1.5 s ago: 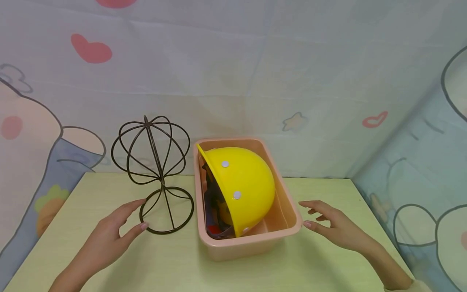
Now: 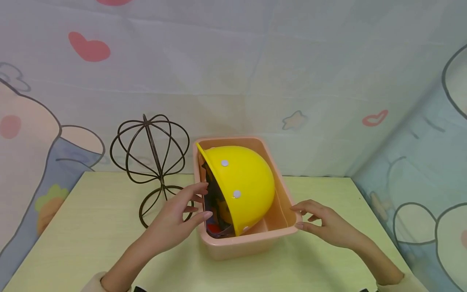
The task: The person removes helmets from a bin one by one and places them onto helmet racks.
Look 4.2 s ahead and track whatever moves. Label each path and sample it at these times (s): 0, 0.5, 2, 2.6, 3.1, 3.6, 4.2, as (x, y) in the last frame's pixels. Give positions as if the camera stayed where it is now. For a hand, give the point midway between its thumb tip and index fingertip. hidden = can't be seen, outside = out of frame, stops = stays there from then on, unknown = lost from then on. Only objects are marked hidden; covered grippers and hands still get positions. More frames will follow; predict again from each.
left hand: (211, 195) (221, 192) (228, 186) (218, 188) (214, 190) (211, 191) (201, 185)

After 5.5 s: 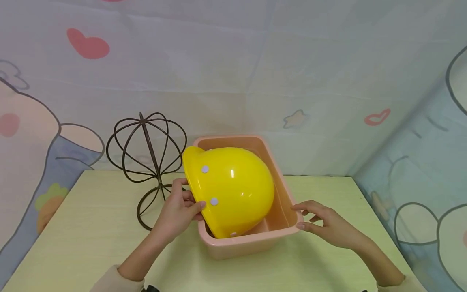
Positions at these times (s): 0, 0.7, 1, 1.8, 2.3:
yellow hard hat: (232, 190) (236, 190) (236, 190) (236, 189) (238, 181)

